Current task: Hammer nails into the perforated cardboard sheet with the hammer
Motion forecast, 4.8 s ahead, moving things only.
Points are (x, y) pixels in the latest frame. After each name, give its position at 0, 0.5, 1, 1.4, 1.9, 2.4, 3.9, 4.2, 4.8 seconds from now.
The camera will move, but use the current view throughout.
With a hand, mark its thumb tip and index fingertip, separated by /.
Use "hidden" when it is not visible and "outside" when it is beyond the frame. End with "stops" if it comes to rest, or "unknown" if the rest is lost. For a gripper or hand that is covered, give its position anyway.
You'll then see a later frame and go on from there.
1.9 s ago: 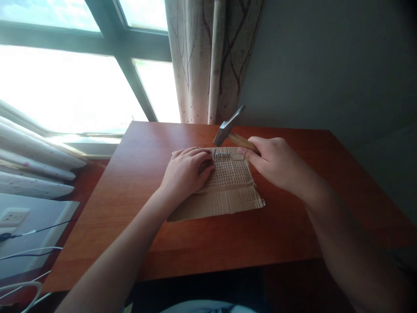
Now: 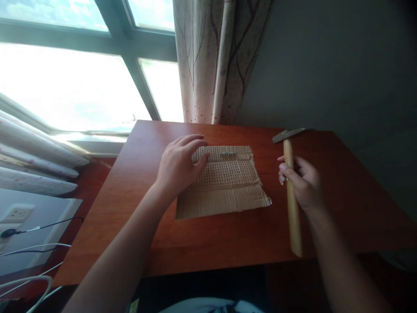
wooden-handled hammer: (291, 181) (275, 184) (269, 177) (268, 177) (265, 175) stops
left hand: (205, 154)/(208, 148) (183, 150)/(184, 151) (189, 154)/(190, 158) (189, 155)/(190, 159) (188, 156)/(188, 160) (188, 155)/(187, 160) (188, 155)/(185, 161) (188, 156)/(186, 162) (184, 151)/(185, 152)
right hand: (279, 166)/(279, 162) (264, 168)/(266, 164) (260, 163)/(262, 160) (258, 163)/(262, 161) (256, 162)/(259, 162) (255, 161)/(258, 159) (255, 162)/(257, 159) (256, 161)/(257, 159) (260, 154)/(260, 152)

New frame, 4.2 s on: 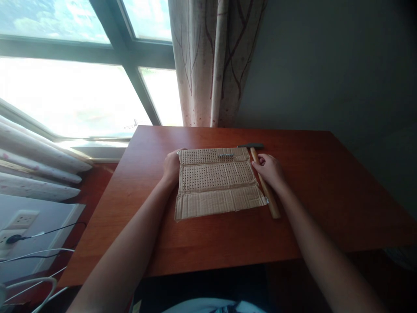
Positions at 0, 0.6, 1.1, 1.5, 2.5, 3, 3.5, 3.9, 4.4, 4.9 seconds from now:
perforated cardboard sheet: (218, 179) (218, 178) (218, 178) (212, 181) (278, 166) (292, 156) stops
left hand: (188, 159)/(186, 164) (184, 154)/(185, 155) (185, 164)/(191, 160) (184, 170)/(189, 163) (257, 161)/(260, 156) (276, 152)/(277, 149) (251, 149)/(251, 150) (223, 165)/(224, 169) (224, 182)/(233, 182) (229, 185)/(231, 186)
right hand: (254, 162)/(256, 160) (257, 155)/(258, 153) (247, 160)/(246, 161) (242, 161)/(241, 164) unknown

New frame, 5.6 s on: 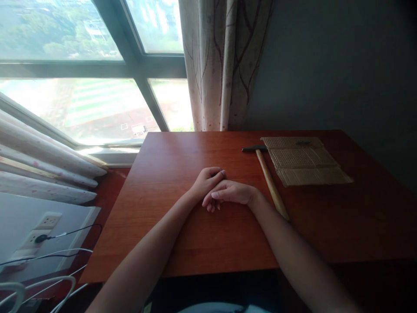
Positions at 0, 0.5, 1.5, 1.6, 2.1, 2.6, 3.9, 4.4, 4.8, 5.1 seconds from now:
left hand: (228, 172)/(222, 182) (224, 172)/(224, 178) (222, 177)/(224, 178) (221, 176)/(224, 174) (218, 175)/(223, 169) stops
right hand: (212, 195)/(205, 205) (221, 174)/(214, 179) (222, 168)/(220, 174) (222, 170)/(220, 174) (224, 174)/(218, 173) stops

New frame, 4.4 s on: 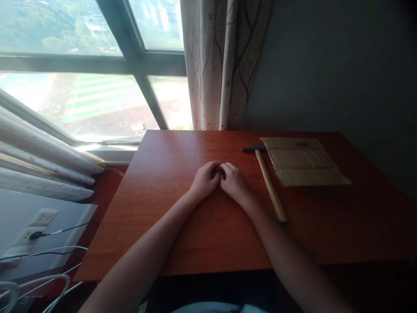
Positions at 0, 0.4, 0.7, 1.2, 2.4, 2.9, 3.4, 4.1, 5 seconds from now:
left hand: (216, 175)/(223, 170) (216, 175)/(223, 170) (216, 175)/(222, 170) (217, 174)/(222, 170) (217, 174)/(223, 167) (214, 174)/(222, 166) (215, 174)/(222, 168) (216, 174)/(222, 170) (220, 182)/(225, 183)
right hand: (223, 174)/(217, 173) (223, 175)/(217, 173) (223, 175)/(217, 173) (223, 174)/(217, 174) (223, 170)/(221, 171) (219, 174)/(217, 174) (221, 175)/(219, 175) (222, 176)/(218, 177) (267, 194)/(272, 192)

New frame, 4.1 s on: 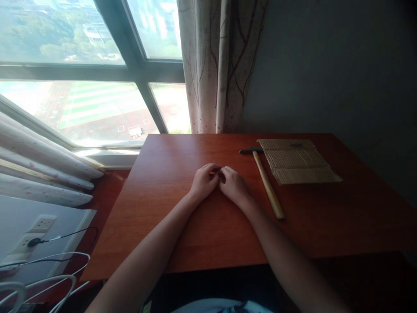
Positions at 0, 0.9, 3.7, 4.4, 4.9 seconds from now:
wooden-handled hammer: (264, 177) (263, 176) (157, 214) stops
perforated cardboard sheet: (296, 159) (296, 159) (289, 158) (212, 164) (207, 165)
left hand: (215, 175)/(222, 171) (220, 182)/(225, 183) (272, 157)/(276, 160) (197, 169)/(201, 165) (184, 171)/(189, 164)
right hand: (221, 177)/(218, 178) (265, 193)/(270, 191) (311, 153)/(296, 157) (236, 161)/(231, 161) (234, 160)/(228, 163)

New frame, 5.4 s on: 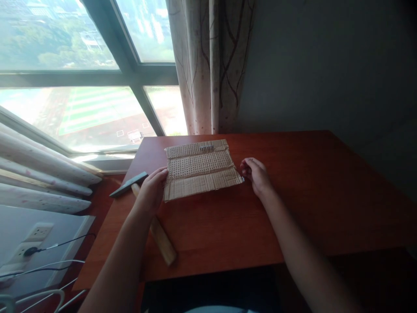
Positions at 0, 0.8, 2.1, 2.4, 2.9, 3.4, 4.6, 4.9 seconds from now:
dark metal nail: (200, 150) (200, 150) (200, 133) (174, 144) (167, 187) (165, 189) hidden hidden
dark metal nail: (203, 150) (203, 150) (203, 150) (203, 150) (203, 150) (203, 150) (207, 146) (204, 123)
left hand: (172, 173)/(175, 168) (198, 161)/(202, 158) (192, 130)/(194, 132) (170, 146)/(169, 146) (163, 187)/(162, 187) (164, 191)/(167, 191) (204, 147)/(206, 147) (197, 122)/(198, 122)
right hand: (244, 159)/(243, 164) (224, 148)/(222, 151) (206, 161)/(202, 158) (208, 160)/(203, 157) (213, 158)/(207, 154) stops

